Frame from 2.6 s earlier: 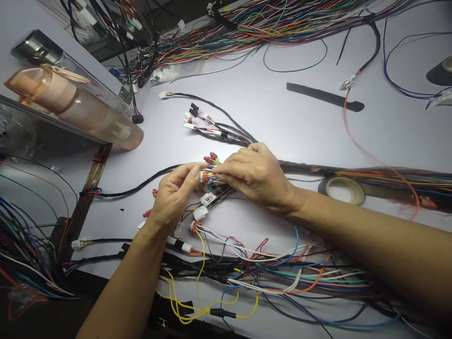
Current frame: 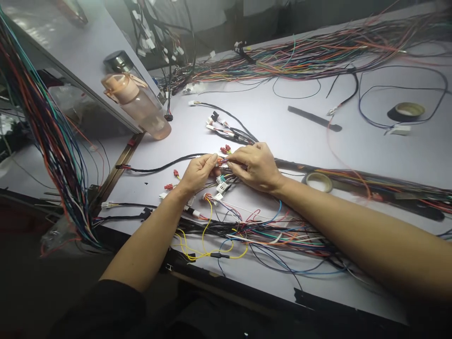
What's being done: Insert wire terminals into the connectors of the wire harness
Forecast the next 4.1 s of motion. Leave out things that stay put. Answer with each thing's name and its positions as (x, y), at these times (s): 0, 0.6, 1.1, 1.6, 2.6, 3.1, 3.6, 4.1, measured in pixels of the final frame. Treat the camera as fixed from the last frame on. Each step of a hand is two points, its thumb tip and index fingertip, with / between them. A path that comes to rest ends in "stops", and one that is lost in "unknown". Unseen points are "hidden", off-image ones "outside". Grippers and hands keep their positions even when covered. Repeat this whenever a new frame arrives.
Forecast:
white and orange connector with yellow wire: (207, 197) (207, 197) (201, 199) (196, 193) (196, 190) (196, 187) (198, 187) (201, 188)
thin blue wire with terminal: hidden hidden hidden hidden (331, 253) (334, 268) (350, 316) (297, 293)
left hand: (219, 156)/(221, 170) (198, 203)/(205, 188) (205, 208)/(207, 197) (202, 201)/(201, 191) (204, 200)/(203, 188) (205, 199)/(203, 185) (208, 203)/(204, 188) (204, 201)/(203, 189)
right hand: (229, 162)/(226, 163) (229, 162)/(225, 164) (230, 161)/(226, 164) (228, 162)/(225, 162) (363, 271)/(355, 273) (342, 282)/(340, 282) (362, 323)/(353, 318) (311, 333)/(303, 329)

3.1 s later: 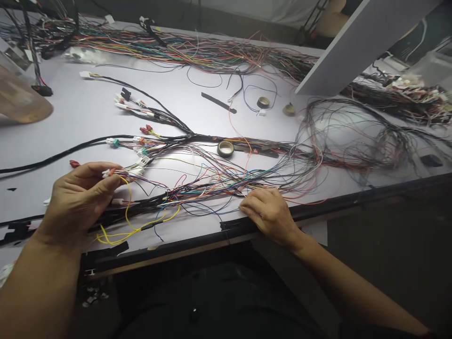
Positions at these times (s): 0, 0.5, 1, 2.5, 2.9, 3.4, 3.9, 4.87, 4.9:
white and orange connector with yellow wire: (110, 173) (113, 172) (116, 175) (112, 173) (111, 173) (127, 181) stops
thin blue wire with terminal: (239, 201) (247, 221) (221, 227) (265, 235) (352, 194) (353, 210) (339, 223) (280, 227) (279, 228)
left hand: (124, 179)/(118, 168) (126, 181)/(120, 169) (122, 182)/(119, 171) (122, 174)/(118, 168) (125, 174)/(118, 168) (123, 176)/(116, 154) (239, 188)/(235, 185) (241, 174)/(241, 173) (241, 173)/(242, 171)
right hand: (243, 206)/(243, 208) (252, 222)/(248, 222) (231, 246)/(226, 246) (296, 232)/(297, 238) (435, 186)/(423, 194) (344, 218)/(337, 224) (404, 220)/(386, 227) (274, 194)/(279, 204) (273, 195)/(279, 205)

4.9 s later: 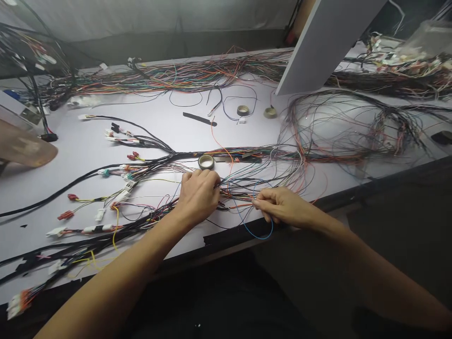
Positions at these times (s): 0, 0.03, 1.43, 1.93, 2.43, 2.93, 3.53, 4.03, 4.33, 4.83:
white and orange connector with yellow wire: (114, 206) (114, 206) (114, 206) (114, 206) (114, 206) (114, 206) (105, 210) (96, 214) (90, 217) hidden
thin blue wire with terminal: (260, 237) (260, 238) (228, 176) (179, 177) (154, 193) (143, 202) (140, 212) (77, 214) (68, 216) (75, 217)
left hand: (219, 187)/(220, 186) (220, 186)/(222, 183) (214, 170)/(213, 161) (126, 164)/(117, 157) (92, 189)/(83, 182) (99, 213)/(95, 207) (102, 222)/(100, 216) (100, 236)/(97, 232) (65, 225)/(63, 212) (67, 217)/(73, 230)
right hand: (252, 204)/(260, 213) (251, 204)/(260, 214) (239, 178)/(245, 189) (241, 194)/(243, 171) (226, 203)/(215, 195) (187, 196)/(177, 187) (181, 207)/(174, 198) (60, 213)/(75, 217) (57, 221)/(81, 232) (75, 222)/(81, 225)

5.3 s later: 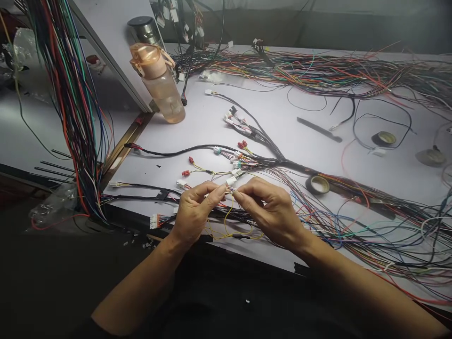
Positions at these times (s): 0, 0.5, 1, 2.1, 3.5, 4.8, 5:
white and orange connector with yellow wire: hidden hidden (223, 188) (230, 162) (230, 170) stops
thin blue wire with terminal: (232, 190) (236, 190) (251, 182) (271, 170) (252, 188) stops
left hand: (225, 189)/(226, 199) (226, 187)/(227, 196) (226, 194)/(226, 185) (239, 167)/(239, 162) (234, 170)/(239, 161) (240, 170)/(238, 173) (238, 168)/(237, 175)
right hand: (236, 195)/(235, 201) (241, 192)/(238, 198) (257, 182)/(255, 190) (276, 170)/(271, 177) (259, 195)/(256, 195) (261, 191)/(258, 192) (261, 190)/(259, 192)

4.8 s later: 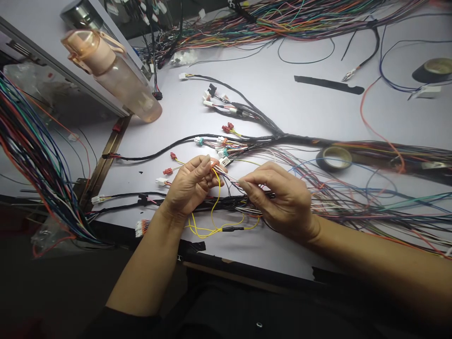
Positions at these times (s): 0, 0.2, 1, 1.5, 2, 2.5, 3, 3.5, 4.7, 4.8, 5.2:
white and orange connector with yellow wire: (213, 164) (213, 165) (213, 168) (213, 169) (212, 165) (214, 166) (214, 164) (215, 165) (218, 171) (218, 172) (222, 173)
thin blue wire with terminal: (235, 181) (235, 181) (236, 177) hidden hidden hidden hidden (231, 181) (227, 176) (228, 177) (231, 178)
left hand: (214, 161)/(217, 166) (211, 160)/(215, 169) (211, 159)/(212, 169) (207, 169)/(215, 161) (210, 165)/(219, 164) (209, 164)/(217, 165) (211, 162)/(218, 164) (213, 164)/(220, 164) (217, 174)/(221, 170) (218, 175)/(222, 171) (220, 177)/(224, 171)
right hand: (244, 185)/(240, 187) (245, 184)/(241, 187) (245, 183)/(241, 187) (224, 209)/(220, 212) (230, 194)/(228, 198) (234, 200)/(229, 206) (234, 199)/(228, 205) (235, 185)/(234, 189) (230, 180)/(233, 188) (231, 183)/(231, 185) (236, 185)/(233, 187)

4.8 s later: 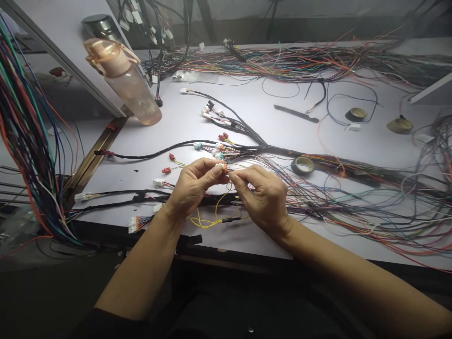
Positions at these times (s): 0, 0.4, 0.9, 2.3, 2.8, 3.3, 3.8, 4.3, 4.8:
white and orange connector with yellow wire: (222, 167) (224, 168) (224, 168) (217, 162) (217, 160) (215, 160) stops
thin blue wire with terminal: (229, 171) (232, 172) (234, 172) (235, 171) (226, 175) (221, 172) (219, 173) (218, 172) (233, 178)
left hand: (222, 168)/(224, 167) (224, 170)/(226, 167) (224, 169)/(227, 166) (216, 163)/(222, 157) (215, 161)/(219, 153) (213, 163)/(214, 155) (214, 163)/(210, 152) (212, 161)/(207, 152) (210, 161)/(210, 154)
right hand: (232, 176)/(231, 179) (236, 177)/(233, 180) (238, 177)/(234, 179) (248, 180)/(240, 174) (227, 185)/(231, 193) (230, 180)/(224, 180) (232, 181)/(224, 178) (228, 185)/(222, 178) (231, 151)/(230, 149)

